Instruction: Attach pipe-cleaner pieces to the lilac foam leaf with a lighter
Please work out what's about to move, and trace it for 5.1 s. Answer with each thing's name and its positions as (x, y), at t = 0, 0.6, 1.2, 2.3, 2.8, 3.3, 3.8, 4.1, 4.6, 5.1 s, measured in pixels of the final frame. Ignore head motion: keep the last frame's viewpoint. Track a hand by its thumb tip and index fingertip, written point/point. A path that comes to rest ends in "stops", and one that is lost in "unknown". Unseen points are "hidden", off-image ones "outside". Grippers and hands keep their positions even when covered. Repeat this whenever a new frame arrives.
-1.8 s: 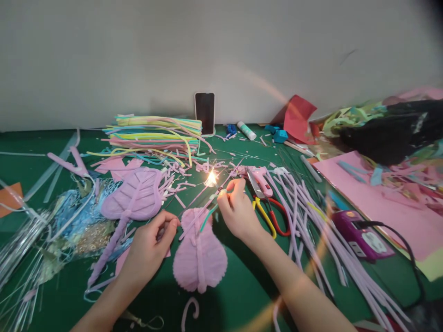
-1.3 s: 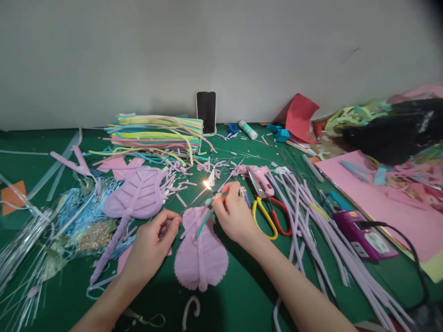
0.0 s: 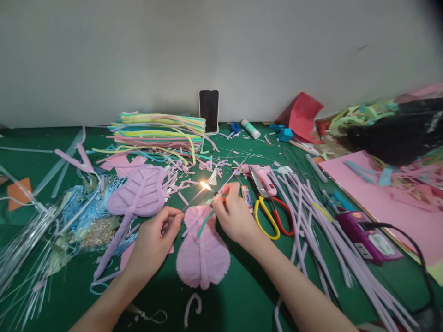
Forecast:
orange lighter: (219, 196) (213, 204) (219, 199) (246, 181) (242, 188) (245, 188) (222, 207) (217, 212) (222, 208) (226, 204)
teal pipe cleaner: (206, 219) (198, 230) (203, 223) (226, 199) (229, 183) (233, 182) stops
thin bare pipe-cleaner wire: (202, 191) (202, 189) (201, 191) (204, 190) (195, 190) (194, 188) (197, 191) (204, 192) (209, 190) (214, 192)
left hand: (184, 216)/(182, 222) (183, 215)/(181, 223) (183, 216)/(182, 224) (182, 219)/(179, 228) (174, 218)/(175, 228) (174, 217)/(176, 228) (181, 217)/(183, 230) (191, 222)/(188, 237) (191, 222)/(189, 231) (186, 218)/(184, 226)
right hand: (218, 198)/(223, 194) (212, 205)/(216, 201) (217, 200)/(222, 196) (240, 182)/(249, 181) (225, 188)/(243, 185) (227, 187)/(245, 180) (198, 208)/(197, 210) (190, 215)/(191, 218) (196, 207)/(199, 211) (203, 201)/(203, 200)

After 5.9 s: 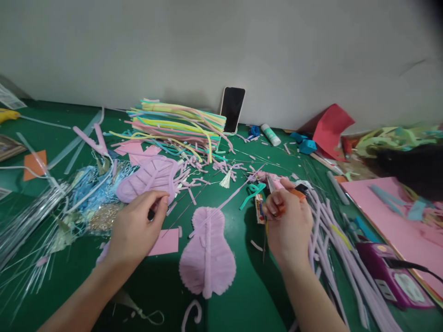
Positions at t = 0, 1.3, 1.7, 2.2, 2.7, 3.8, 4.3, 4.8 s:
orange lighter: (295, 194) hidden (249, 198) (278, 195) (299, 198) (247, 203) (245, 205) (245, 200)
lilac pipe cleaner: (241, 188) hidden (227, 191) (252, 185) (256, 188) (211, 188) stops
left hand: (167, 201)/(169, 201) (196, 226)/(194, 219) (191, 218)/(190, 223) (186, 217)/(184, 219) (182, 212)/(179, 209) (184, 211)/(182, 216) (185, 211)/(184, 217) (186, 212)/(184, 220)

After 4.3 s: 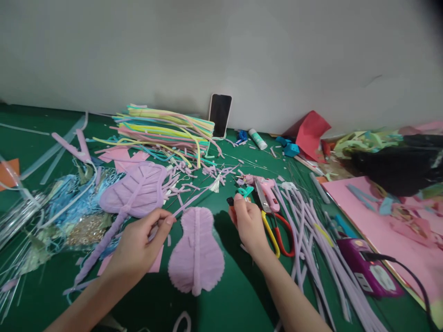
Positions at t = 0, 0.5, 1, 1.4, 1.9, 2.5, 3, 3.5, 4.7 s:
orange lighter: (233, 210) (233, 205) (218, 218) (203, 232) (198, 233) (198, 233) (195, 234) (194, 234) (230, 202)
lilac pipe cleaner: (196, 196) (198, 198) (200, 199) (174, 186) (192, 181) (191, 171) (183, 172) (182, 170) (204, 198)
left hand: (173, 220)/(173, 226) (174, 221)/(173, 228) (175, 222)/(174, 227) (192, 224)/(189, 226) (191, 227)/(192, 236) (190, 231)/(187, 243) (190, 230)/(186, 242) (189, 231)/(184, 242) (186, 226)/(186, 238)

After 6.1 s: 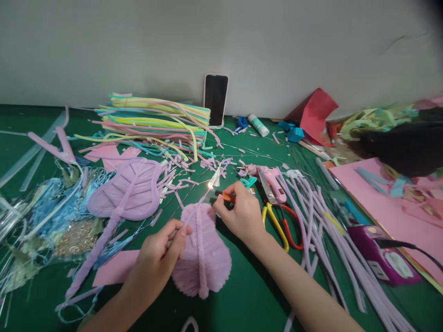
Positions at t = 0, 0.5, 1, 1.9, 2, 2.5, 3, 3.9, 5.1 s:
orange lighter: (226, 197) (225, 196) (231, 189) (237, 183) (237, 183) (241, 180) (244, 178) (245, 179) (237, 185)
right hand: (221, 196)/(226, 196) (220, 195)/(225, 195) (227, 188)/(232, 189) (232, 182)/(237, 183) (232, 182)/(238, 183) (236, 179)/(242, 180) (239, 177)/(245, 178) (241, 176)/(245, 178) (233, 184)/(238, 185)

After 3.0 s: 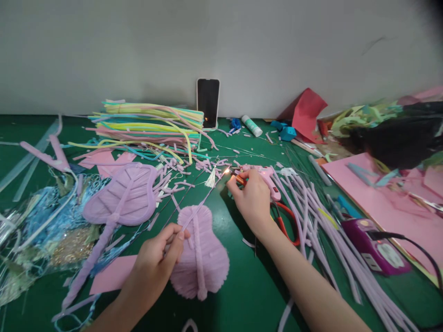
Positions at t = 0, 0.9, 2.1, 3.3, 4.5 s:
orange lighter: (239, 179) (240, 180) (232, 186) (221, 197) (213, 209)
lilac pipe cleaner: (205, 198) (205, 199) (203, 200) (200, 201) (195, 206)
right hand: (234, 178)/(239, 178) (235, 177)/(240, 178) (228, 185)/(233, 185) (216, 198)/(222, 196) (208, 209)/(215, 209)

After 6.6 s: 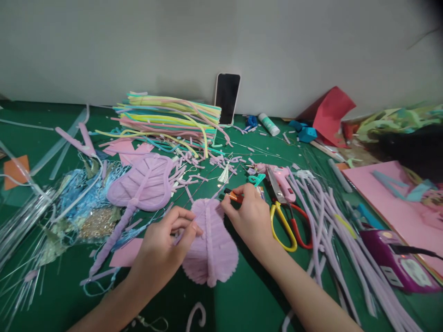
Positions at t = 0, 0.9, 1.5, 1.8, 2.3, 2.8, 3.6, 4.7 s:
lilac pipe cleaner: (211, 199) (200, 208) (201, 204) (203, 202) (206, 200) (205, 199) stops
left hand: (194, 224)/(193, 222) (184, 217)/(185, 221) (188, 217)/(187, 219) (185, 219)/(190, 213) (188, 217)/(185, 212) (185, 213)/(186, 212) (185, 214)/(180, 212) (181, 215)/(186, 211)

